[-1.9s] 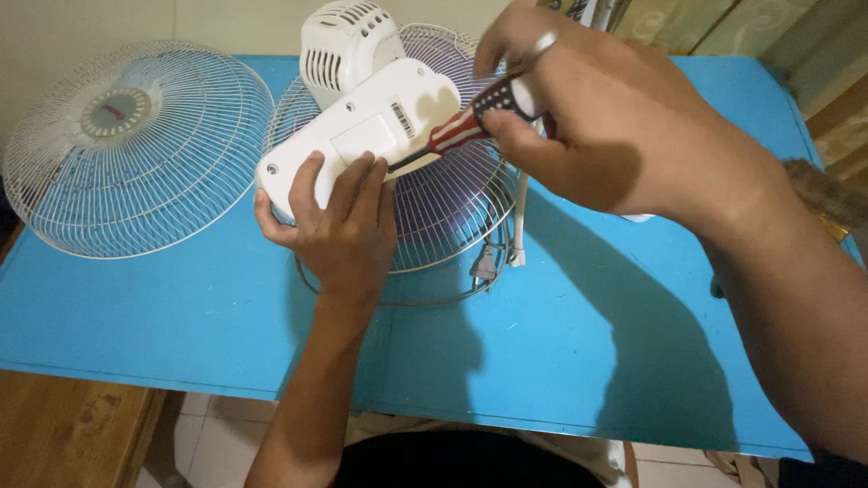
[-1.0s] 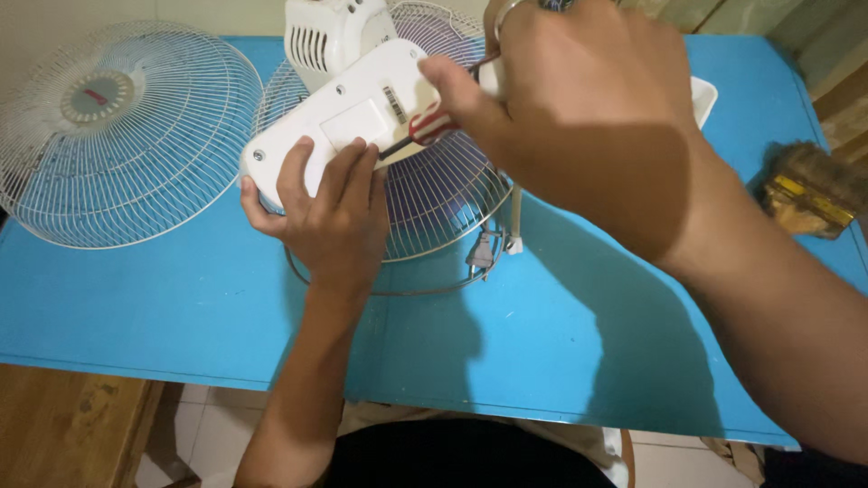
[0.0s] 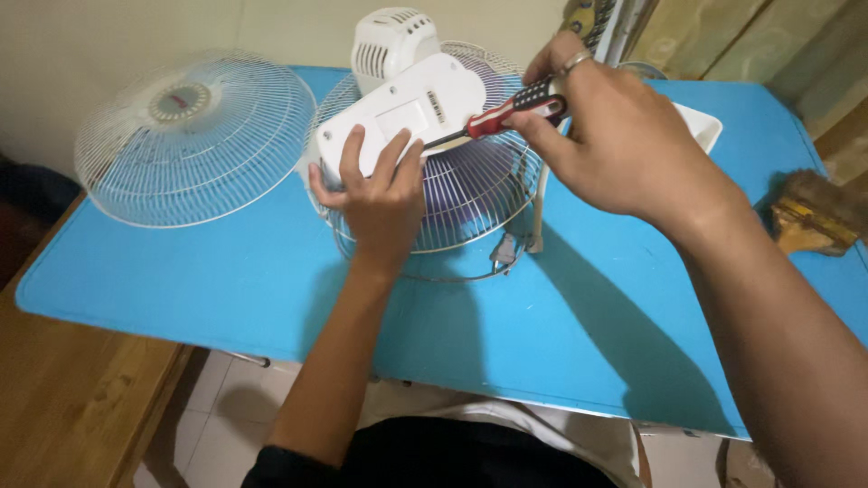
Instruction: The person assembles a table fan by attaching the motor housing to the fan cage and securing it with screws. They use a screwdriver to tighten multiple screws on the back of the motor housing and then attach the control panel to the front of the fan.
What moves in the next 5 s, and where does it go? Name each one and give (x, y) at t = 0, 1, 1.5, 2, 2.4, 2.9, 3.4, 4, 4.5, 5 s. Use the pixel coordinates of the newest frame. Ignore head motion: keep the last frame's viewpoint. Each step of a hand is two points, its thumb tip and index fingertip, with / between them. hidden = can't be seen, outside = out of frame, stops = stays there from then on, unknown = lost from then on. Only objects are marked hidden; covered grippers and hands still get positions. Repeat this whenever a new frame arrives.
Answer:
stars-and-stripes screwdriver: (491, 122) (467, 179) (476, 174) (473, 169) (468, 170) (472, 164) (472, 167) (470, 166) (460, 164) (460, 164)
left hand: (416, 155)/(415, 149) (413, 177)/(406, 167) (413, 178)/(406, 167) (410, 179)/(404, 167) (413, 178)/(404, 168) (413, 177)/(405, 166) stops
right hand: (510, 122)/(537, 75) (488, 202)/(519, 167) (505, 194)/(525, 140) (493, 153)/(541, 155) (498, 168)/(529, 145) (501, 174)/(519, 132) (493, 172)/(526, 121) (498, 175)/(523, 135) (477, 175)/(516, 119) (480, 154)/(524, 143)

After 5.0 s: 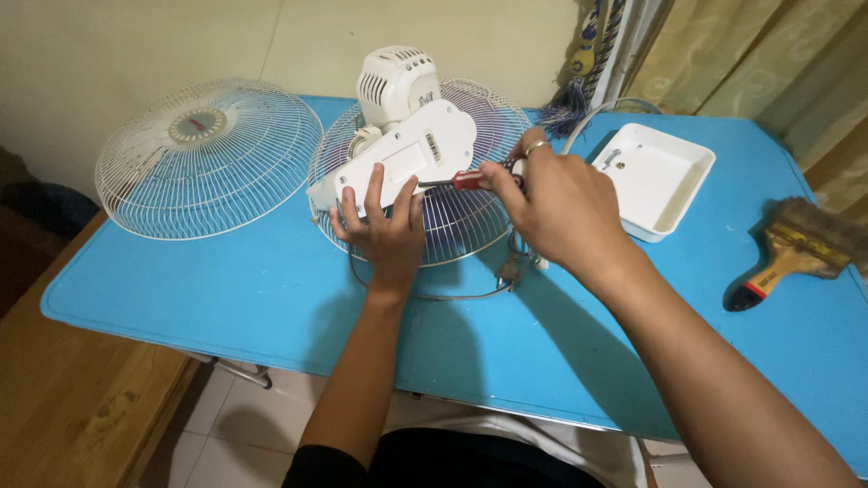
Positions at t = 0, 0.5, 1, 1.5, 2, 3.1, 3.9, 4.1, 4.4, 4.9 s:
stars-and-stripes screwdriver: (469, 180) (464, 178) (468, 178) (467, 179) (468, 181) (518, 153) (587, 140) (642, 146) (676, 153) (675, 152)
white fan with purple blades: (418, 168) (417, 170) (416, 171) (415, 173) (416, 172) (411, 169) (375, 188) stops
left hand: (419, 193)/(412, 183) (421, 193)/(413, 183) (420, 194)/(413, 183) (420, 194)/(412, 184) (419, 196)/(412, 186) (417, 205)/(414, 167) (540, 214)/(553, 196) (581, 209)/(589, 194) (618, 191)/(607, 197) (609, 189)/(607, 181)
right hand: (487, 172)/(524, 164) (472, 171)/(520, 165) (487, 192)/(507, 162) (480, 191)/(501, 153) (483, 195)/(513, 154) (539, 183)/(548, 182) (597, 182)/(599, 158) (645, 184)/(650, 162) (668, 179)/(685, 170) (667, 177)/(685, 168)

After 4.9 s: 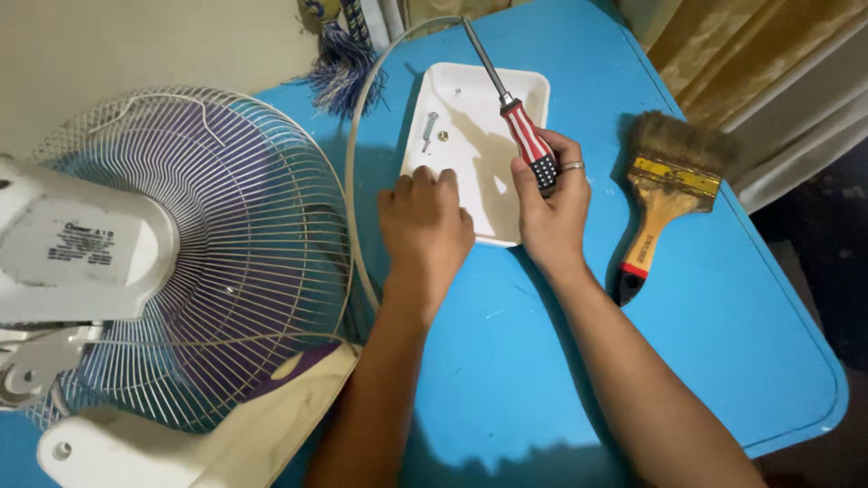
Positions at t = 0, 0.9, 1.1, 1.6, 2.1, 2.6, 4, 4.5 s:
stars-and-stripes screwdriver: (515, 118) (507, 126) (518, 130) (586, 179) (560, 197) (563, 194) (105, 317) (132, 286)
white fan with purple blades: (156, 282) (156, 282) (156, 282) (156, 282) (156, 282) (156, 282) (201, 265) (203, 259)
small metal screw: hidden hidden hidden (516, 172) (501, 171) (497, 174) (33, 330) (88, 301)
left hand: (452, 202)/(446, 191) (469, 176)/(465, 172) (457, 158)/(459, 141) (510, 166)/(505, 160) (495, 164)/(499, 164) (489, 171)/(495, 172) (35, 379)/(34, 330) (88, 337)/(61, 291)
right hand: (517, 158)/(534, 134) (514, 167)/(532, 143) (518, 174)/(541, 149) (522, 186)/(533, 174) (499, 179)/(504, 175) (498, 182)/(502, 177) (63, 333)/(63, 317) (103, 308)/(96, 289)

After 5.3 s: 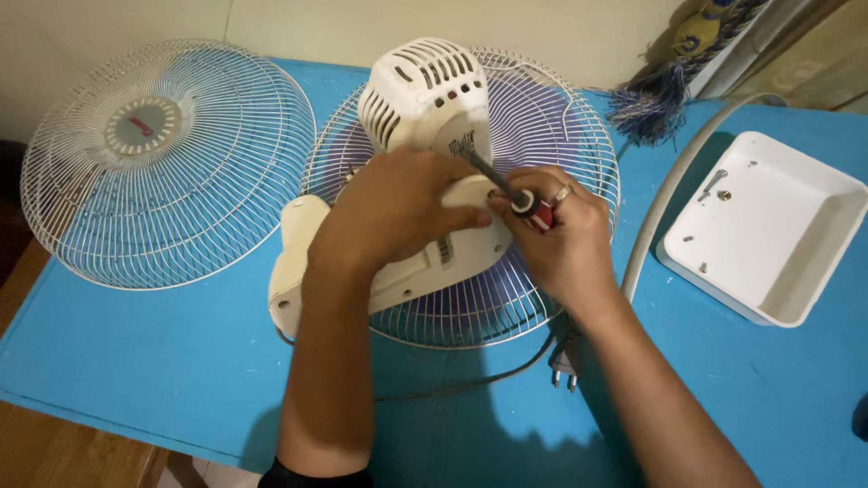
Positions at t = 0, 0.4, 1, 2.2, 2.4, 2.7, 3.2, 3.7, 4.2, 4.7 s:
stars-and-stripes screwdriver: (525, 202) (545, 173) (548, 172) (625, 260) (619, 252) (614, 250) (615, 253) (608, 256) (616, 271) (626, 266)
small metal screw: (492, 197) hidden hidden (509, 225) (505, 218) (504, 216) (502, 217) (508, 226) (519, 240) (520, 243)
left hand: (486, 222)/(469, 186) (491, 226)/(475, 180) (487, 211)/(491, 187) stops
right hand: (496, 205)/(510, 189) (497, 197)/(511, 189) (498, 202)/(506, 194) (644, 282)/(628, 247) (638, 278)/(622, 242) (635, 274)/(615, 239) (633, 279)/(622, 246) (614, 276)/(635, 251) (637, 305)/(654, 278) (645, 290)/(699, 260)

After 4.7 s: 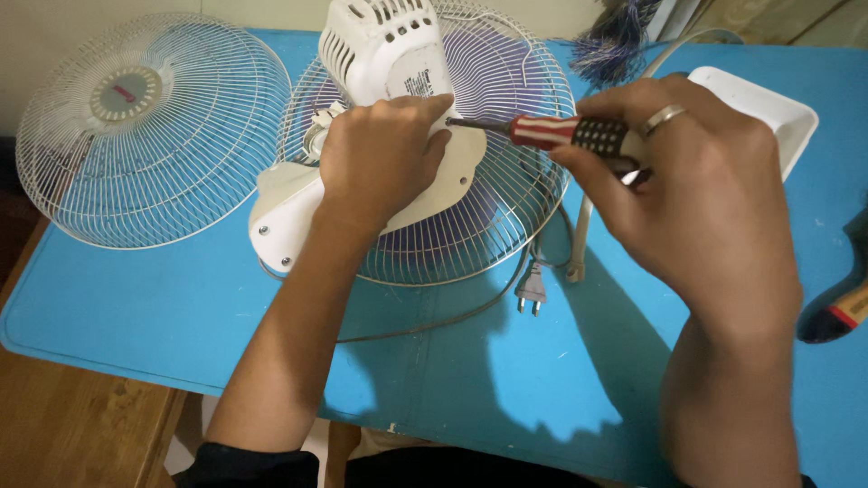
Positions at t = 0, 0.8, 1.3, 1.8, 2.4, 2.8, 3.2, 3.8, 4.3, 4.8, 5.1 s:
stars-and-stripes screwdriver: (540, 131) (533, 132) (542, 132) (522, 141) (527, 134) (525, 142) (535, 137) (526, 137) (526, 140) (527, 133) (519, 135)
right hand: (557, 151)/(597, 116) (565, 117)/(621, 88) (571, 117)/(609, 95) (540, 146)/(597, 143) (559, 130)/(580, 125) (556, 149)/(615, 145) (569, 153)/(614, 99) (575, 146)/(615, 82) (562, 164)/(600, 113) (555, 134)/(600, 97) (544, 147)/(587, 134)

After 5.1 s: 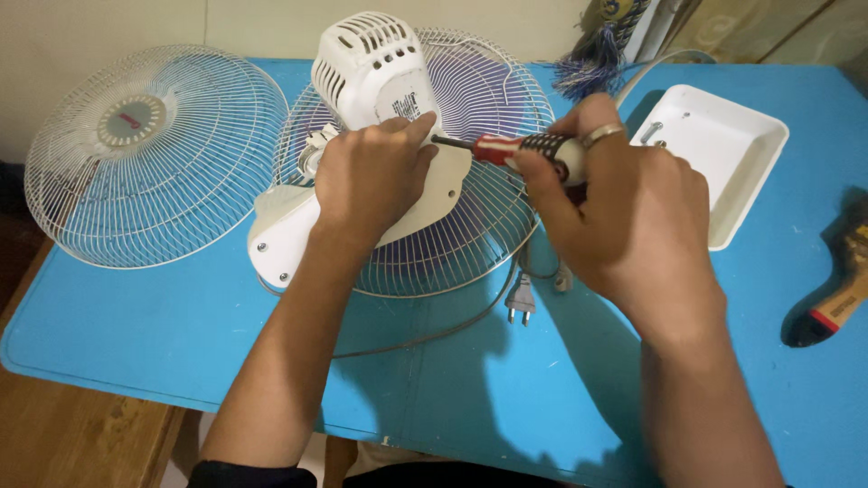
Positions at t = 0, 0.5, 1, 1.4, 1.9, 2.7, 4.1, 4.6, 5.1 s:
stars-and-stripes screwdriver: (502, 150) (497, 151) (497, 147) (502, 139) (488, 162) (496, 152) (493, 158) (486, 159) (494, 156)
right hand: (524, 160)/(564, 147) (521, 161)/(539, 136) (516, 159)/(563, 137) (523, 125)/(555, 78) (497, 173)/(558, 162) (513, 145)/(563, 126) (498, 173)/(546, 146) (491, 181)/(539, 150) (498, 167)/(549, 143)

